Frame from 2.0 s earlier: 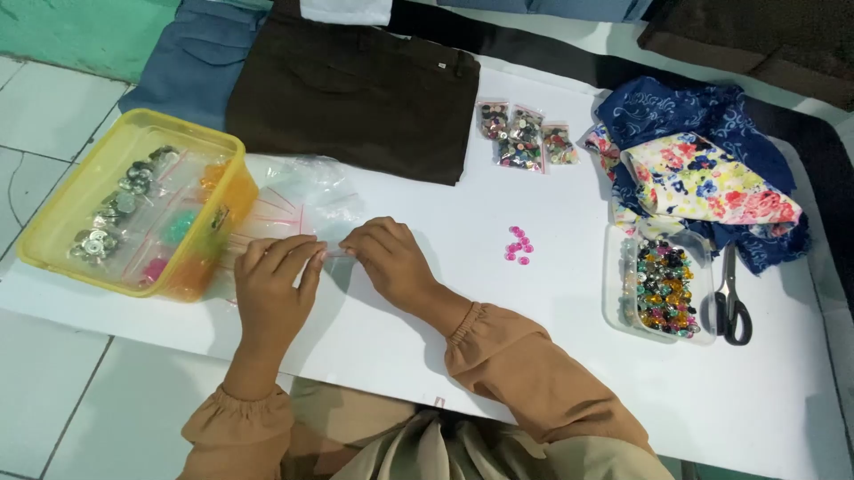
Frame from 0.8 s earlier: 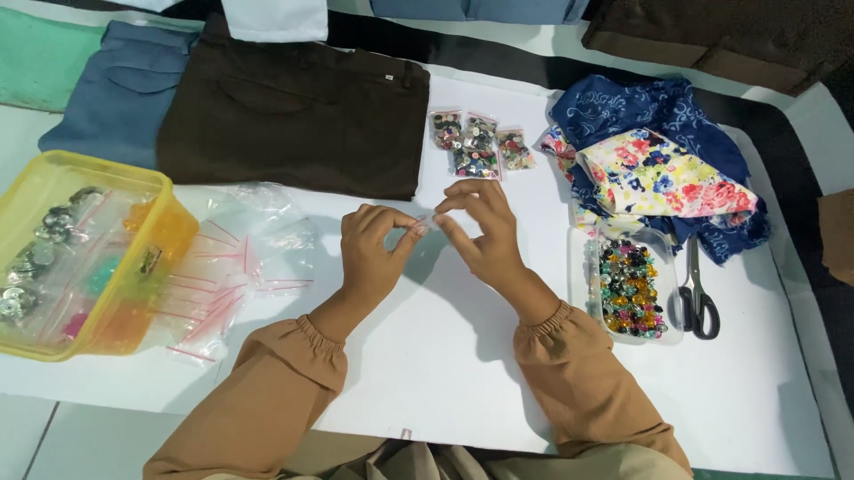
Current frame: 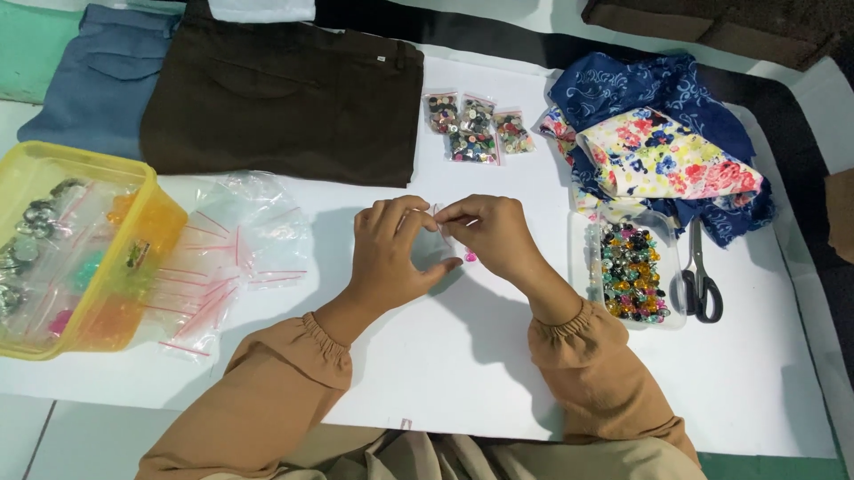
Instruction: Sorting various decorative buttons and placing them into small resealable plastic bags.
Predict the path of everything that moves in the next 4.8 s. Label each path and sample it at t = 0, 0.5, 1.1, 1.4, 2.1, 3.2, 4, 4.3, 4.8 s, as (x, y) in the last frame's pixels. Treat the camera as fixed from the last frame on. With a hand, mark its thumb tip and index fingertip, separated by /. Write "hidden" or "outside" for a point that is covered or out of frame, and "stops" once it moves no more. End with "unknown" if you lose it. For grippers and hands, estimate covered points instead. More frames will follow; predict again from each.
bunch of pink buttons: (470, 256) (470, 256) (470, 256) (470, 256) (476, 242) (476, 248) (470, 220) (453, 222) (427, 251)
left hand: (454, 259)/(434, 230) (448, 247)/(442, 209) (447, 243)/(437, 210) (448, 244)/(439, 210) (445, 244)/(437, 207) (452, 250)/(440, 205) stops
right hand: (448, 229)/(438, 220) (441, 241)/(437, 223) (484, 262)/(485, 258) (482, 262)/(475, 256) (469, 251)/(468, 239) (481, 245)/(471, 239) (474, 227)/(466, 213) (452, 230)/(450, 213) (486, 252)/(489, 230)

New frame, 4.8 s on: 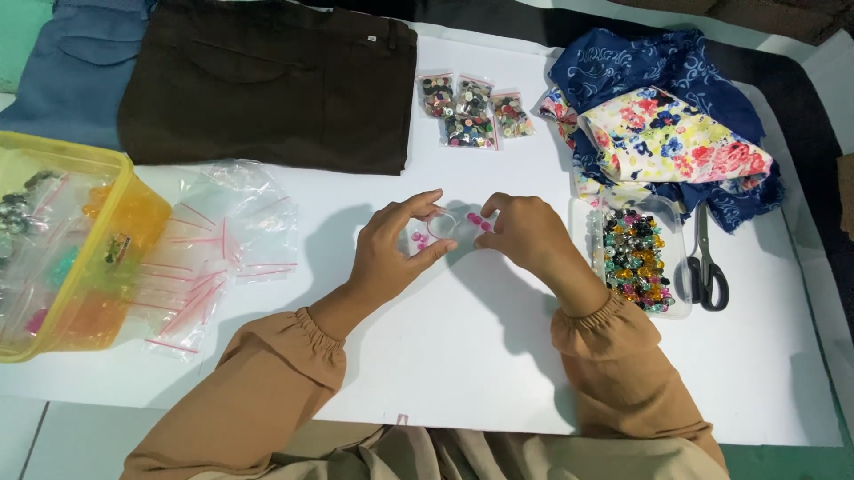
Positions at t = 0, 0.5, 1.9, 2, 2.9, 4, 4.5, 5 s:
small clear zip bag: (431, 231) (431, 232) (433, 231) (431, 231) (434, 231) (437, 223) (442, 223) (412, 228)
bunch of pink buttons: (420, 241) (420, 242) (421, 240) (421, 241) (425, 239) (428, 238) (436, 239) (404, 247)
left hand: (452, 245)/(440, 194) (452, 245)/(439, 195) (452, 246)/(438, 195) (451, 246)/(439, 195) (453, 246)/(439, 195) (442, 237)/(444, 195) (452, 249)/(448, 229) (419, 272)/(409, 225)
right hand: (483, 240)/(487, 218) (488, 232)/(489, 222) (476, 222)/(473, 201) (475, 224)/(472, 205) (466, 206)/(467, 192) (458, 210)/(454, 204) (462, 202)/(465, 195) (430, 198)/(436, 188)

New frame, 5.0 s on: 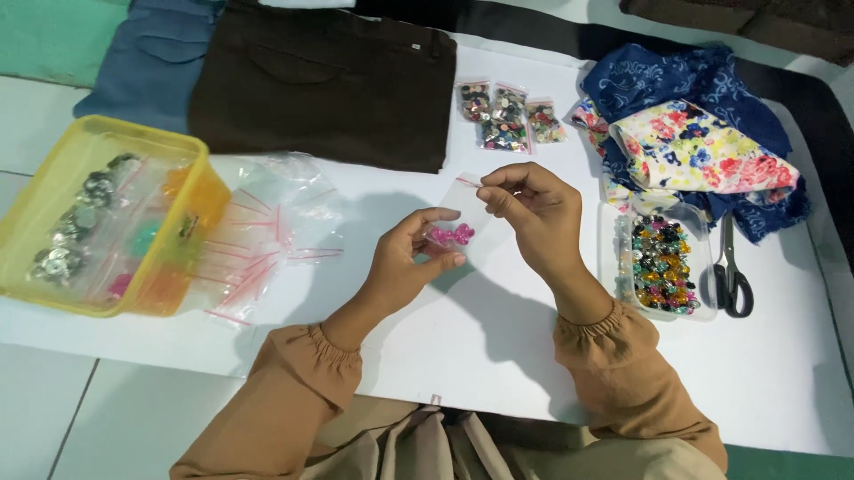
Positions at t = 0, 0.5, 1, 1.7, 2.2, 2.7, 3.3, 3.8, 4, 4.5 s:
small clear zip bag: (460, 217) (303, 283) (75, 272) (129, 278) hidden hidden hidden hidden hidden hidden
bunch of pink buttons: (451, 235) (311, 293) (87, 300) (140, 290) hidden hidden hidden hidden hidden hidden
left hand: (464, 258)/(455, 216) (304, 298)/(275, 254) (15, 249)/outside (96, 280)/(99, 280) (223, 259)/(222, 244) (543, 285)/(548, 273) (645, 262)/(653, 253) (650, 258)/(654, 253) stops
right hand: (480, 189)/(486, 180) (296, 273)/(268, 258) (88, 280)/(74, 215) (127, 273)/(131, 274) (326, 247)/(323, 243) (623, 240)/(619, 232) (666, 274)/(666, 252) (665, 269)/(662, 259) (671, 266)/(664, 257) (674, 264)/(668, 257)

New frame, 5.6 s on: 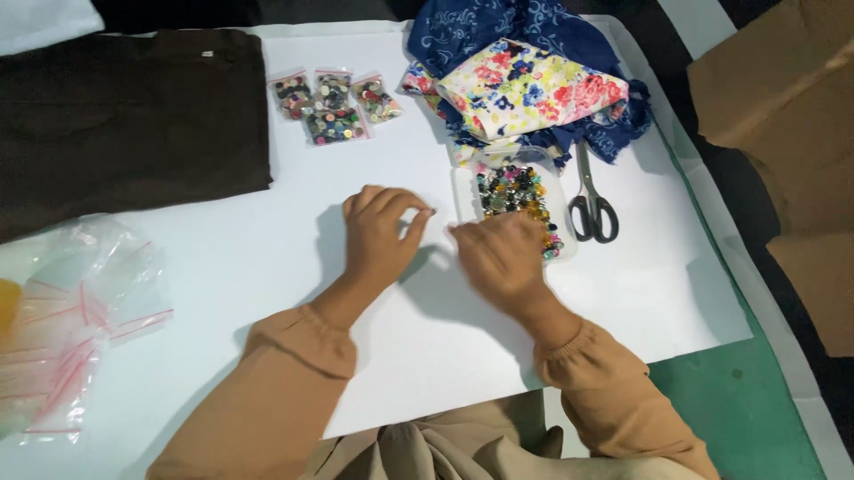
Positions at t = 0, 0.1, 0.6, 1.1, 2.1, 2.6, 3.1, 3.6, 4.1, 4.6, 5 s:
dark metallic round button: (432, 211) (399, 225) (343, 235) stops
dark metallic round button: hidden (408, 254) (353, 230) (359, 234) stops
left hand: (424, 213)/(424, 212) (392, 226)/(391, 227) (328, 236)/(331, 238) (357, 234)/(363, 225) (513, 210)/(518, 200) (515, 202)/(516, 200) (508, 206)/(516, 197) (506, 205)/(511, 193) (504, 208)/(507, 201) (503, 210)/(508, 203) (496, 231)/(506, 220)
right hand: (459, 236)/(450, 235) (417, 260)/(409, 256) (363, 225)/(352, 224) (412, 196)/(401, 188) (537, 204)/(535, 196) (538, 192)/(538, 194) (537, 207)/(537, 205) (529, 202)/(527, 191) (528, 205)/(528, 199) (536, 207)/(540, 186) (528, 241)/(518, 207)

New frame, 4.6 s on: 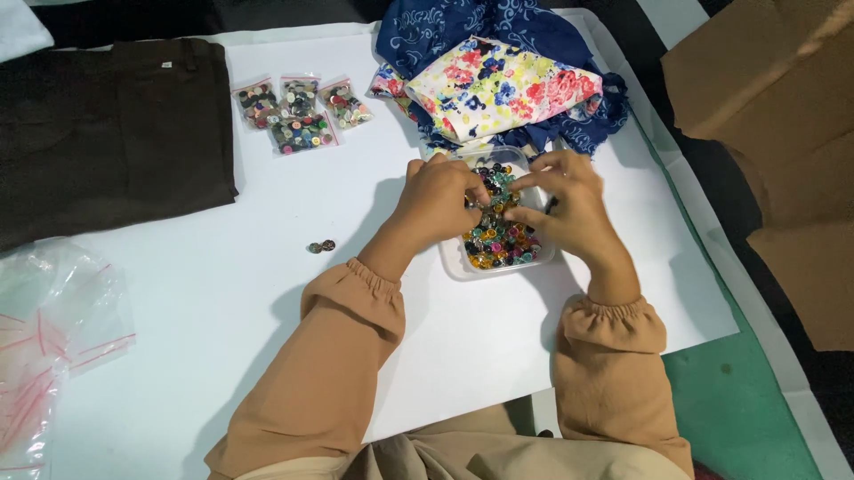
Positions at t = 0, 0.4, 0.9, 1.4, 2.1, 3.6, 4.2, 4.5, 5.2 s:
dark metallic round button: hidden hidden hidden hidden hidden hidden (455, 199) (318, 236) (319, 249)
dark metallic round button: hidden hidden hidden hidden hidden hidden (499, 192) (406, 239) (332, 245)
left hand: (475, 213)/(480, 206) (470, 236)/(479, 224) (474, 208)/(484, 194) (472, 204)/(489, 171) (472, 197)/(482, 173) (475, 206)/(488, 199) (448, 208)/(458, 197) (317, 243)/(319, 230) (314, 262)/(311, 243)
right hand: (507, 209)/(511, 188) (502, 245)/(491, 210) (509, 208)/(498, 189) (503, 209)/(492, 182) (494, 232)/(494, 213) (511, 213)/(504, 206) (503, 196)/(505, 193) (414, 239)/(417, 249) (336, 252)/(341, 250)

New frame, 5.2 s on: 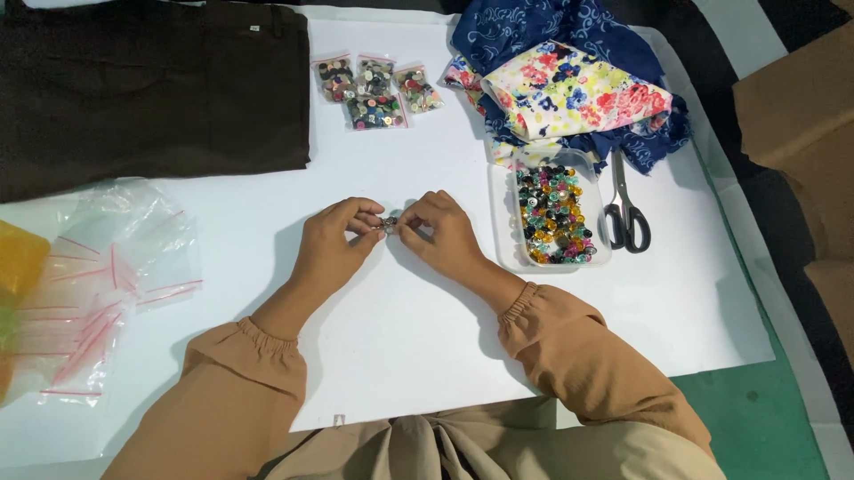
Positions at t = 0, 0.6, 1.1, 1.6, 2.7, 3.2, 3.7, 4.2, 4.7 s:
left hand: (377, 235)/(379, 216) (471, 233)/(483, 224) (541, 198)/(546, 193) (535, 186)/(538, 183) (540, 220)/(545, 201) (534, 218)/(537, 206) (540, 211)/(549, 204) (538, 218)/(552, 209) (533, 224)/(541, 219)
right hand: (400, 228)/(404, 227) (515, 167)/(511, 157) (552, 207)/(554, 194) (573, 191)/(565, 184) (560, 219)/(563, 200) (561, 225)/(556, 203) (578, 205)/(564, 180) (584, 209)/(580, 197) (583, 223)/(578, 213)

